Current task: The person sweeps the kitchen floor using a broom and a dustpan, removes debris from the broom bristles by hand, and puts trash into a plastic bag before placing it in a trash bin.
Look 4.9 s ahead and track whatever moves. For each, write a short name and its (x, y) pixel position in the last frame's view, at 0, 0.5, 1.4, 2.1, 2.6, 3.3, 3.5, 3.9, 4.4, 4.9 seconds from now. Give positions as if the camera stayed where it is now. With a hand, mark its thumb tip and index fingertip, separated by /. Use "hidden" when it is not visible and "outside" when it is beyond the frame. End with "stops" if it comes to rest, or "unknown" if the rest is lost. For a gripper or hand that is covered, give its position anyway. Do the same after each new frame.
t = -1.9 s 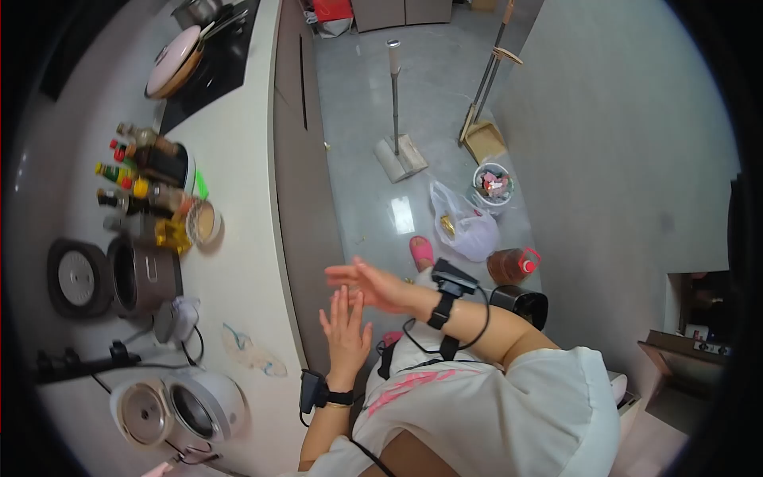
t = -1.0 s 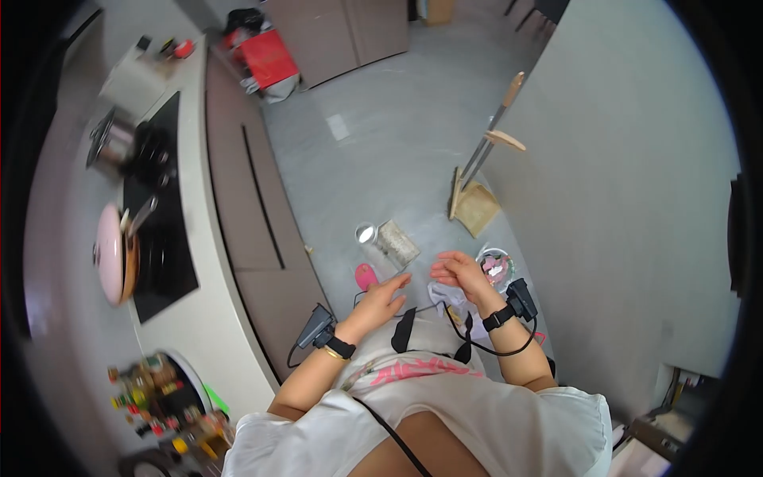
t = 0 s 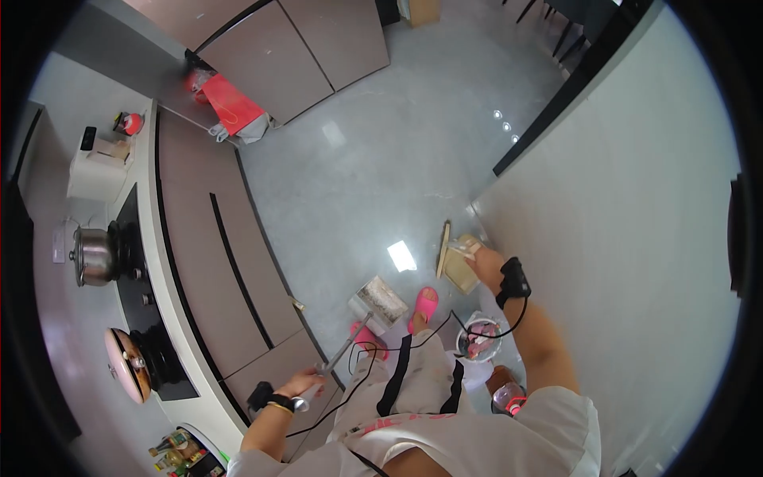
broom with beige head and metal handle: (452, 247) (384, 243) (419, 210) (412, 160) (397, 82) (422, 113) (416, 142) (428, 231) (429, 262) (453, 266)
beige long-handled dustpan: (463, 265) (417, 232) (429, 230) (449, 173) (470, 165) (461, 171) stops
white long-handled dustpan: (377, 305) (349, 295) (344, 305) stops
left hand: (325, 379)/(325, 376) (288, 370)/(292, 371) (253, 322)/(242, 317) (422, 123)/(422, 125) (417, 46)/(415, 49) (426, 85)/(423, 89) (412, 134)/(410, 133) (399, 234)/(403, 231) (383, 276)/(398, 272) (426, 285)/(431, 282)
right hand: (469, 258)/(472, 252) (397, 258)/(404, 246) (417, 220)/(425, 214) (436, 124)/(442, 121) (507, 103)/(516, 95) (430, 73)/(408, 76) (409, 99)/(388, 92) (351, 218)/(352, 217) (381, 306)/(373, 302) (403, 294)/(405, 280)

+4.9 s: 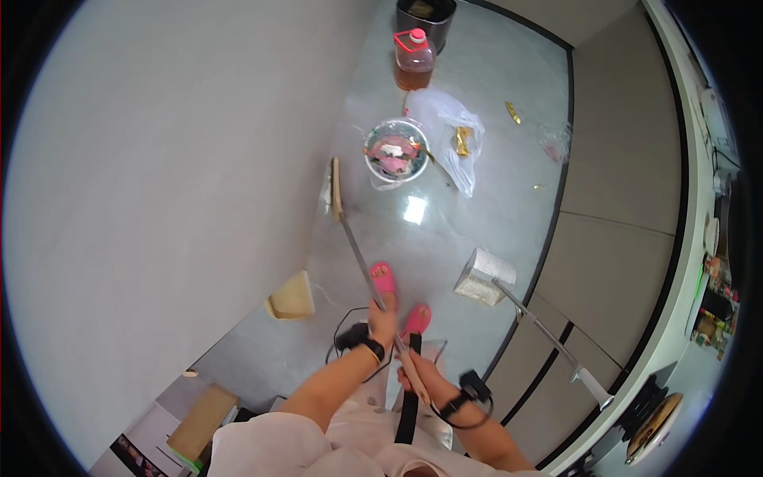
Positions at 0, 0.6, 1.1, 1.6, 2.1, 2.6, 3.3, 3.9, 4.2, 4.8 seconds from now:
broom with beige head and metal handle: (359, 259) (477, 276) (509, 264) (572, 163) (513, 62) (521, 25) outside outside outside (546, 23)
left hand: (390, 303)/(384, 297) (496, 328)/(484, 324) (516, 311)/(508, 311) (573, 243)/(554, 224) (550, 114)/(545, 122) (569, 63)/(562, 72) outside (539, 10)/(519, 3) outside (573, 56)/(557, 50)
right hand: (411, 352)/(396, 361) (516, 379)/(503, 384) (539, 356)/(527, 358) (567, 298)/(557, 300) (573, 144)/(573, 153) (589, 77)/(589, 85) outside (553, 13)/(554, 18) outside (581, 52)/(580, 56)

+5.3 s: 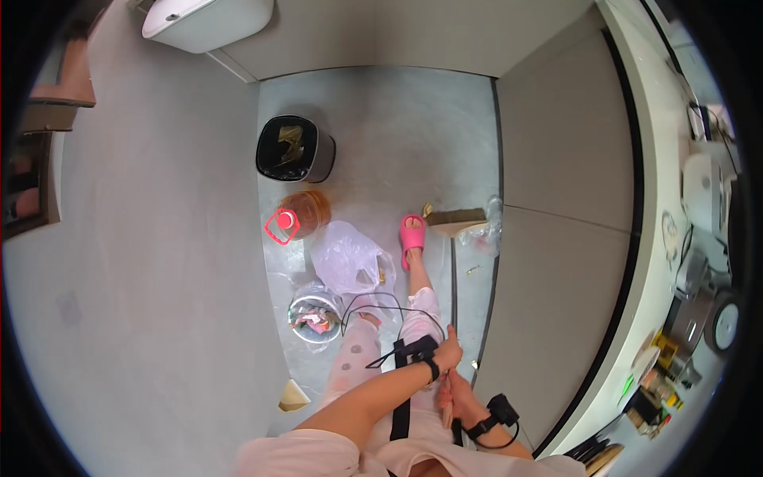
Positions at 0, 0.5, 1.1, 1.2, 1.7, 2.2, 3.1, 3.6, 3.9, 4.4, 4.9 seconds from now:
broom with beige head and metal handle: (454, 284) (389, 241) (461, 295) (447, 264) (480, 292) (451, 375) (454, 396) (445, 360) (449, 358) (453, 352) (390, 342)
white plastic shopping bag: (353, 260) (353, 260) (353, 260) (353, 260) (353, 260) (353, 260) (353, 260) (353, 260) (363, 268) (368, 285) (368, 348)
clear crumpled plastic wrapper: (484, 233) (484, 233) (484, 233) (484, 233) (484, 257) (467, 346) (454, 327) stops
gold foil wrapper: (428, 211) (472, 292) (472, 292) (472, 292) (472, 292) (466, 341) hidden hidden hidden hidden hidden
left hand: (457, 347)/(445, 325) (413, 299)/(396, 283) (472, 364)/(455, 346) (460, 322)/(444, 304) (463, 346)/(455, 331) (424, 428)/(422, 406) (421, 410)/(419, 398) (367, 315)/(367, 304) (372, 293)/(370, 287) (364, 354)/(369, 340) (367, 424)/(372, 413)
right hand: (453, 368)/(443, 380) (417, 328)/(416, 332) (472, 396)/(469, 402) (465, 353)/(460, 361) (463, 372)/(454, 379) (419, 449)/(410, 454) (432, 455)/(428, 456) (417, 435)/(419, 430) (424, 428)/(424, 426) (440, 420)/(441, 415) (423, 413)/(423, 414)

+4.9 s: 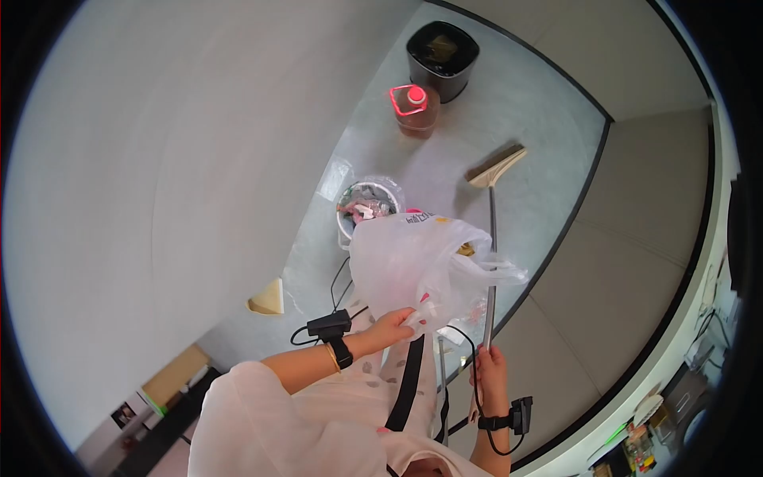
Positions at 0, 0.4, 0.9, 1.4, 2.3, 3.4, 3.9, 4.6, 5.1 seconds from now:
broom with beige head and metal handle: (492, 244) (430, 220) (351, 227) (307, 247) (440, 302) (486, 339) (516, 258) (419, 384) (356, 442)
white plastic shopping bag: (420, 265) (399, 266) (365, 289) (356, 291) (361, 293) (365, 276) (412, 265) (415, 210) (415, 210)
small round trash bin with white rim: (367, 207) (367, 207) (335, 204) (299, 235) stops
left hand: (414, 337)/(425, 326) (393, 339)/(402, 328) (335, 359)/(344, 349) (328, 357)/(335, 348) (310, 348)/(311, 341) (318, 345)/(318, 336) (367, 268)/(368, 253) (352, 343)/(359, 328) (458, 442)/(450, 434)
right hand: (483, 351)/(479, 353) (465, 357)/(465, 361) (438, 346)/(445, 335) (402, 383)/(410, 378) (469, 392)/(477, 400) (498, 411)/(506, 423) (509, 331)/(504, 344) (362, 445)/(364, 451) (287, 457)/(284, 456)

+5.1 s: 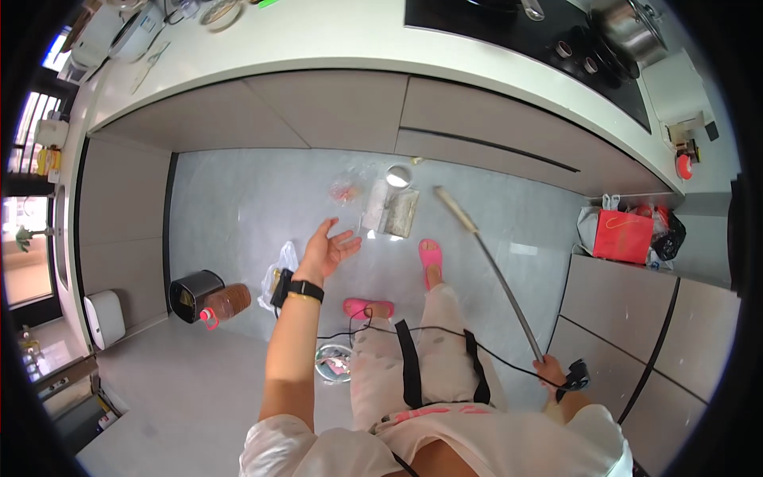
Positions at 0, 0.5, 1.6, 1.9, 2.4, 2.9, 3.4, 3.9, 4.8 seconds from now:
broom with beige head and metal handle: (498, 274) (519, 217) (432, 239) (404, 214) (382, 218) (395, 239) (426, 251) (399, 290) (350, 297)
white long-handled dustpan: (390, 210) (393, 209) (355, 275) (348, 263) (348, 262) (349, 261) (349, 260) (347, 265) (400, 292)
clear crumpled plastic wrapper: (346, 190) (346, 190) (346, 190) (346, 190) (339, 201) (324, 231) (312, 285) (309, 303) (325, 352)
gold foil wrapper: (416, 160) (416, 160) (416, 160) (376, 176) (369, 185) (361, 211) (357, 263) hidden hidden
left hand: (332, 220)/(344, 224) (404, 235)/(408, 238) (330, 327)/(333, 328) (320, 315)/(323, 322) (325, 308)/(327, 316) (311, 307)/(317, 308) (319, 308)/(325, 307) (326, 308)/(332, 308) (417, 366)/(420, 362)
right hand: (534, 362)/(539, 364) (504, 260)/(507, 265) (441, 281)/(444, 289) (424, 269)/(430, 271) (419, 258)/(425, 257) (450, 273)/(453, 268) (493, 297)/(499, 296) (470, 308)/(477, 306) (407, 256)/(407, 248)

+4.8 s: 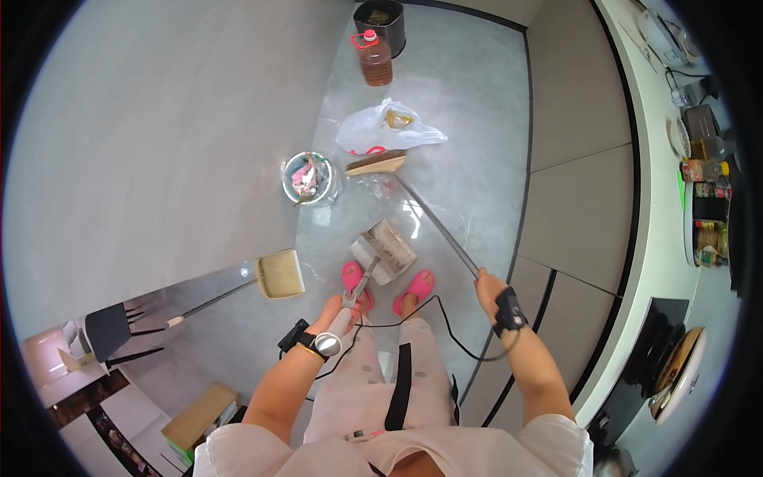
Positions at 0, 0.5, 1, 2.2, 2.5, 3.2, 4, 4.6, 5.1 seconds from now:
broom with beige head and metal handle: (432, 217) (442, 267) (511, 224) (450, 287) (520, 210) (447, 290) (449, 292) (366, 259) (344, 310)
white long-handled dustpan: (383, 252) (374, 242) (383, 237) (391, 238) (411, 231) (401, 241) (366, 259) (276, 314) (272, 313)
clear crumpled plastic wrapper: (376, 184) (364, 204) (337, 222) (337, 222) (337, 222) (337, 222) (337, 222) (337, 222) (267, 282)
left hand: (353, 294)/(360, 298) (357, 256)/(366, 259) (369, 269)/(378, 271) (367, 259)/(379, 270) (379, 269)/(386, 274) (380, 269)/(388, 274) (350, 314)/(358, 319) (272, 358)/(277, 357) (255, 331)/(261, 326)
right hand: (478, 284)/(484, 284) (482, 332)/(488, 331) (501, 279)/(507, 287) (488, 351)/(493, 352) (531, 278)/(534, 283) (453, 358)/(456, 367) (462, 353)/(461, 362) (390, 303)/(397, 316) (389, 362)/(399, 363)

